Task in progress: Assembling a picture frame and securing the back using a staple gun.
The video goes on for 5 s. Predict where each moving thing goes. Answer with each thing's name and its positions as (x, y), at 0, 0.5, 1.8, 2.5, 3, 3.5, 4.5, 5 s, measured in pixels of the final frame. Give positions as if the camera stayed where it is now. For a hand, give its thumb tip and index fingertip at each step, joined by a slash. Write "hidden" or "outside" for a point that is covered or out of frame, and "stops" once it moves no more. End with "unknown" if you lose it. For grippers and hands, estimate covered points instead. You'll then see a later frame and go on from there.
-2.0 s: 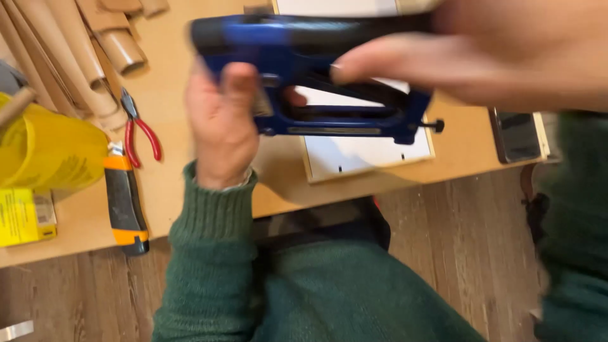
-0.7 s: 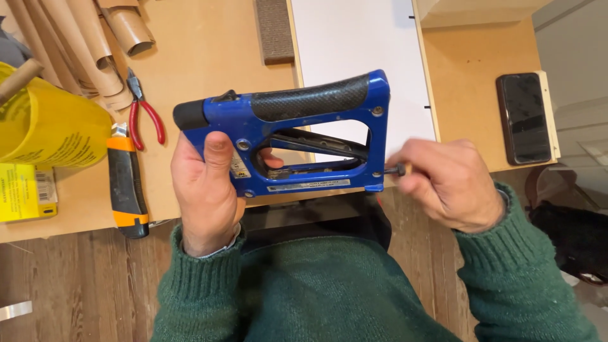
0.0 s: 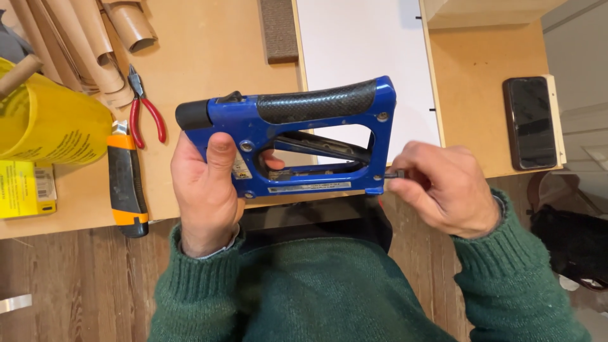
blue staple gun: (293, 138) (293, 139) (305, 148) (384, 34) (373, 26) (364, 20) (367, 20) (370, 24)
gray sanding block: (278, 30) (278, 30) (278, 30) (278, 30) (284, 44) (287, 40) (288, 35) (291, 31)
left hand: (219, 138)/(232, 111) (222, 137)/(234, 110) (245, 144)/(249, 118) (260, 22)/(254, 14) (275, 74)/(273, 25) (280, 82)/(276, 20) (280, 78)/(270, 10) (280, 71)/(272, 8)
right hand: (390, 184)/(402, 172) (387, 182)/(397, 177) (414, 180)/(410, 164) (390, 72)/(399, 20) unknown

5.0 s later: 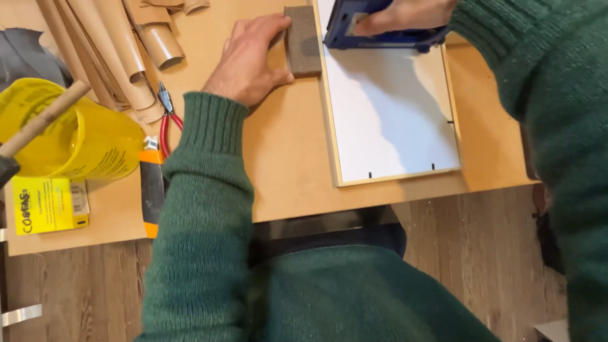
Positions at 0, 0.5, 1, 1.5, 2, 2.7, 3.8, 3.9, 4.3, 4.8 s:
blue staple gun: (377, 35) (385, 45) (377, 117) (372, 119) (371, 119) (375, 112) (523, 94) (516, 93) (564, 24) (564, 24)
gray sanding block: (303, 41) (300, 82) (306, 117) (304, 116) (304, 116) (305, 115) (216, 51) (217, 50) (213, 44) (213, 44)
wooden picture frame with white backing: (385, 78) (385, 78) (385, 78) (385, 78) (385, 78) (385, 78) (385, 78) (385, 78) (385, 78) (378, 89)
left hand: (290, 79)/(284, 19) (295, 123)/(282, 52) (302, 165)/(290, 87) (301, 164)/(289, 89) (301, 165)/(289, 88) (301, 163)/(291, 86) (213, 87)/(195, 34) (227, 87)/(206, 40) (278, 90)/(258, 64) (332, 111)/(313, 99)

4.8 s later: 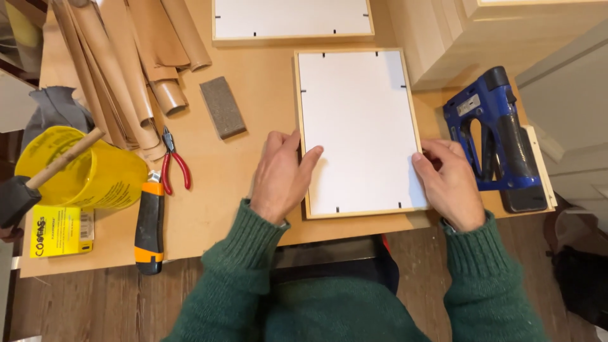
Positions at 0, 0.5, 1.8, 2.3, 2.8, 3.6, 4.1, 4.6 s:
wooden picture frame with white backing: (359, 131) (338, 79) (298, 30) outside outside outside outside outside
left hand: (318, 151)/(303, 140) (263, 128)/(243, 95) (247, 69)/(237, 50) (301, 32)/(288, 28) (300, 27)/(288, 27) (228, 30)/outside (217, 39)/(205, 8) (208, 33)/(202, 14)
right hand: (416, 154)/(419, 142) (422, 117)/(431, 74) outside outside outside (355, 17)/outside (359, 35)/(375, 1) (372, 31)/(376, 6)

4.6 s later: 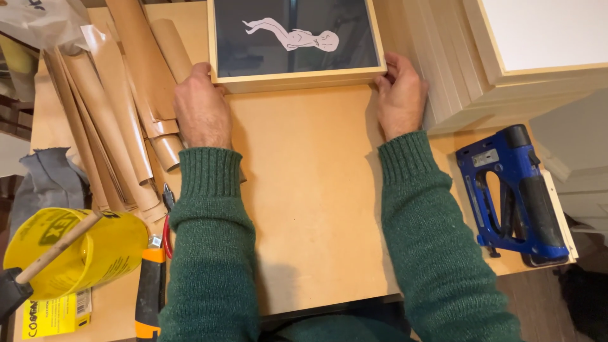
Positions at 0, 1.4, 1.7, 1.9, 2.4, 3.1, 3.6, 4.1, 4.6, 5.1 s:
gray sanding block: (211, 161) (211, 161) (211, 161) (211, 161) (211, 161) (211, 161) (211, 161) (211, 161) (211, 161) (211, 186)
wooden picture frame with white backing: (295, 30) (296, 62) stops
wooden picture frame with white backing: (546, 33) (537, 20) (565, 10) (551, 18) (490, 131) (363, 263) (335, 233) (337, 232) (335, 216) (331, 217)
left hand: (212, 87)/(206, 68) outside outside outside (382, 156)/(363, 71) outside outside/(330, 319) (326, 330)/(328, 319) (237, 252)/(233, 237) (217, 128)/(190, 97)

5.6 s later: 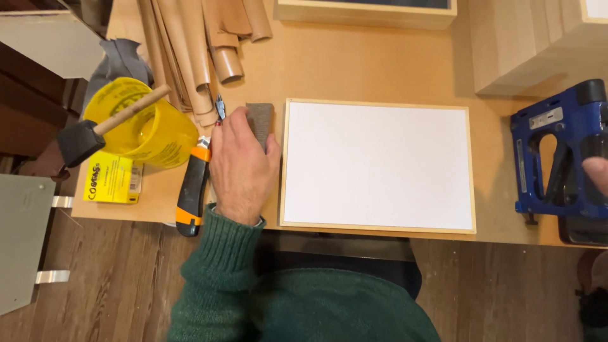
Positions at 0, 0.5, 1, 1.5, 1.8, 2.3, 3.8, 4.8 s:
blue staple gun: (561, 152) (560, 151) (579, 154) (545, 149) (388, 134) (324, 117) (325, 116) (322, 188)
gray sanding block: (259, 126) (263, 126) (264, 123) (273, 125) (275, 133) (282, 124) (282, 118) (280, 173)
left hand: (270, 136)/(244, 110) (275, 140)/(246, 116) (277, 141)/(246, 113) (280, 138)/(253, 109) (294, 150)/(261, 116) (298, 145)/(269, 111) (297, 145)/(272, 102) (293, 207)/(263, 166)
right hand: (556, 193)/(580, 157) (560, 145)/(554, 137) (592, 148)/(574, 147) (529, 171)/(524, 152) (411, 154)/(416, 126) (335, 134)/(347, 112) (327, 131)/(357, 115) (330, 211)/(356, 187)

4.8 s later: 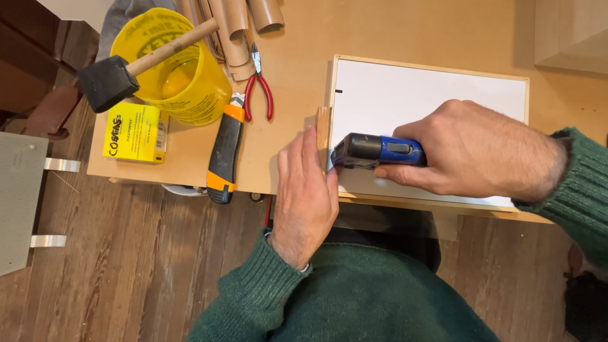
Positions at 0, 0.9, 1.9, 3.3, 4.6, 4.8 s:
blue staple gun: (385, 152) (381, 154) (462, 158) (435, 145) (531, 108) (526, 110)
gray sanding block: (323, 135) (322, 133) (326, 230) (520, 138) (519, 141) (522, 135)
left hand: (333, 173)/(309, 125) (329, 173)/(316, 118) (308, 236)/(275, 200) (382, 142)/(448, 158) (523, 117)/(514, 82) (515, 118)/(504, 86)
right hand: (382, 180)/(406, 158) (377, 181)/(405, 165) (474, 282)/(502, 215) (500, 153)/(539, 125) (499, 147)/(541, 118) (499, 148)/(542, 117)

